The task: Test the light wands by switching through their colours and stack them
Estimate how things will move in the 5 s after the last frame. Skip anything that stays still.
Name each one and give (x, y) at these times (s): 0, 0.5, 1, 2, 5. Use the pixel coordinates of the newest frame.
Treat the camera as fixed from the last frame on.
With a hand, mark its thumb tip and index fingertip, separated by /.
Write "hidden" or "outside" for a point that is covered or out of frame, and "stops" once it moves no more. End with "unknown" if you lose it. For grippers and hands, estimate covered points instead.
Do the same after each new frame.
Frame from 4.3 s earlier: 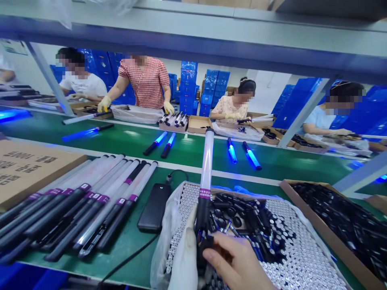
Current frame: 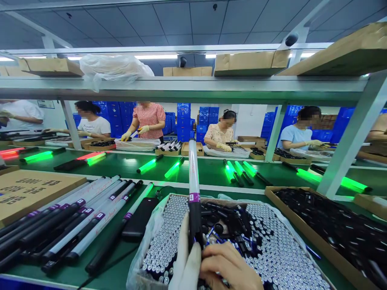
light wand with black handle and purple label: (194, 197) (189, 197) (183, 196) (190, 204) (195, 208)

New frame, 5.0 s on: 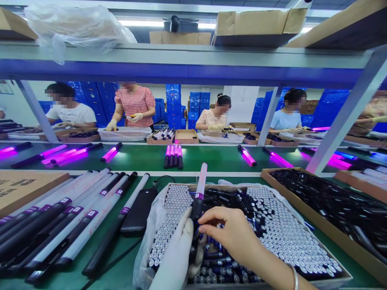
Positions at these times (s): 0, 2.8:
right hand: (201, 228)/(198, 225) (219, 195)/(211, 192)

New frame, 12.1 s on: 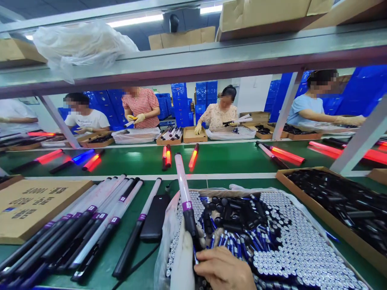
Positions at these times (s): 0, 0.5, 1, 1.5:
light wand with black handle and purple label: hidden hidden (205, 203) (214, 204)
right hand: (200, 265)/(193, 272) (241, 236)/(235, 233) (220, 232)/(218, 231) (215, 226)/(211, 225)

